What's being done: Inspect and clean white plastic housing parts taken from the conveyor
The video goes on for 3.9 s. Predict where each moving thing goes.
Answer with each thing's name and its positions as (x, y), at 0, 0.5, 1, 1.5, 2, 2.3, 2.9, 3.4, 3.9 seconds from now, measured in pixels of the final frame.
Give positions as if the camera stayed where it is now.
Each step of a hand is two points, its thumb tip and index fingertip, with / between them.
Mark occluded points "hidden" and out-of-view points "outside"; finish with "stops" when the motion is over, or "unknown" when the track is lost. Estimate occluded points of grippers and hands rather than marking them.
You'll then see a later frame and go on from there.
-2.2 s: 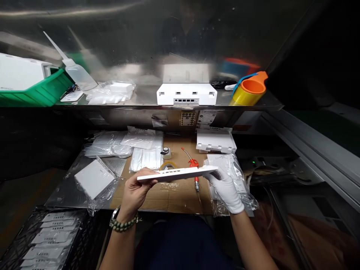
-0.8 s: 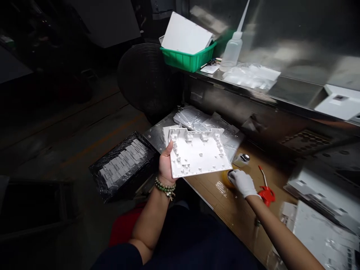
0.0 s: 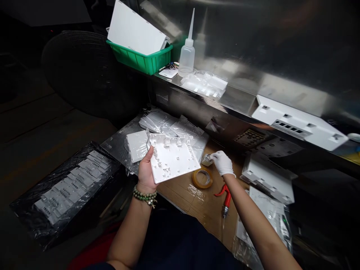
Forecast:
white plastic housing: (173, 157) (178, 153) (187, 162) (187, 163) (181, 160) (178, 164) (180, 180) (181, 187) (187, 191)
small white wipe: (209, 157) (210, 156) (182, 195) (174, 199) (226, 171) (225, 171) (226, 152) (214, 153) (194, 166)
left hand: (153, 147)/(163, 142) (159, 143)/(169, 137) (167, 150)/(180, 143) (162, 153)/(178, 145) (146, 153)/(160, 141) (141, 156)/(153, 144) (149, 168)/(164, 156) (151, 172)/(169, 171) (183, 178)/(183, 160)
right hand: (212, 156)/(210, 157) (212, 153)/(210, 151) (187, 200)/(181, 198) (181, 205)/(176, 201) (230, 174)/(228, 172) (230, 174)/(228, 171) (237, 156)/(234, 152) (221, 155)/(217, 154) (205, 174)/(205, 169)

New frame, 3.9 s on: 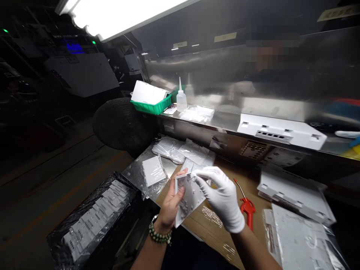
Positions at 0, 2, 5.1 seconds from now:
white plastic housing: (188, 197) (162, 200) (244, 227)
small white wipe: (192, 176) (217, 198) hidden
left hand: (184, 185)/(184, 172) (132, 197)/(146, 184) (197, 175)/(196, 171)
right hand: (198, 178)/(196, 174) (246, 210)/(246, 213) (279, 257)/(270, 242)

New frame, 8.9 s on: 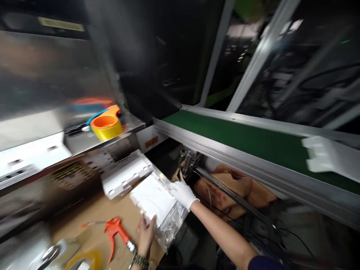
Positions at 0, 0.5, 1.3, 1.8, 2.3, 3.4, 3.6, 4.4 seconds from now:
white plastic housing: (153, 198) (153, 209) stops
white plastic housing: (332, 157) (270, 189) outside outside hidden hidden hidden hidden

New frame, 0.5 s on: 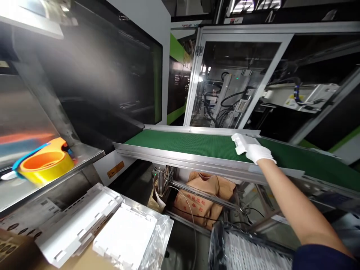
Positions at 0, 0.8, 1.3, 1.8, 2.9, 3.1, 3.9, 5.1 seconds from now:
white plastic housing: (212, 177) outside hidden hidden hidden hidden hidden hidden

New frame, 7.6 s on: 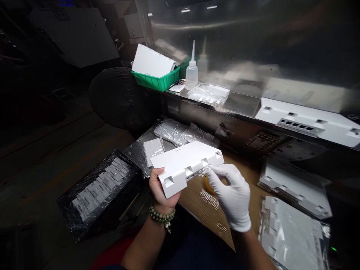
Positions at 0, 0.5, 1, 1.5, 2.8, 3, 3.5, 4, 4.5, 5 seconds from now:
white plastic housing: (186, 165) (186, 165) (174, 160) (170, 163) (177, 161) (180, 161) (185, 158) (177, 159) (180, 159) (182, 159)
small white wipe: (205, 170) (188, 175) (193, 182) (191, 184) (189, 186) (198, 181) (202, 178) (190, 183) (213, 168) (215, 183)
left hand: (163, 166)/(167, 158) (164, 170)/(167, 162) (161, 187)/(155, 170) (159, 197)/(153, 177) (165, 189)/(161, 169) (160, 180)/(159, 166) (156, 174)/(159, 161) (164, 186)/(157, 165) (158, 180)/(157, 165) (157, 180)/(157, 158)
right hand: (207, 171)/(209, 169) (189, 180)/(188, 178) (193, 185)/(193, 183) (191, 190)/(192, 188) (191, 189)/(190, 185) (200, 184)/(202, 183) (203, 183)/(203, 177) (192, 185)/(191, 181) (215, 176)/(218, 176) (215, 181)/(217, 185)

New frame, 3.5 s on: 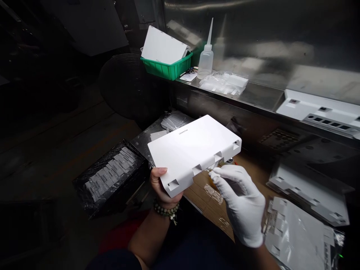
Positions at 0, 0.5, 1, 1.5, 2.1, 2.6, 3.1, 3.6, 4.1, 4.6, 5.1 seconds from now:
white plastic housing: (194, 151) (186, 151) (188, 151) (190, 152) (194, 158) (223, 137) (342, 103) (333, 106) (345, 110) stops
small white wipe: (211, 173) (197, 177) (224, 164) (221, 179) stops
left hand: (165, 165)/(168, 152) (172, 177)/(166, 156) (166, 171)/(166, 156) (165, 171)/(166, 149) (174, 167)/(174, 147) (202, 126)/(207, 125) (303, 67)/(299, 83) (289, 73)/(279, 81) (225, 98)/(224, 97) (205, 78)/(201, 71) (220, 165)/(225, 153)
right hand: (213, 178)/(214, 172) (201, 179)/(201, 175) (227, 173)/(231, 172) (222, 177)/(223, 181) (227, 182)/(225, 182) (284, 183)/(276, 172) outside outside (292, 201)/(284, 206) (277, 210)/(274, 207) (222, 158)/(229, 154)

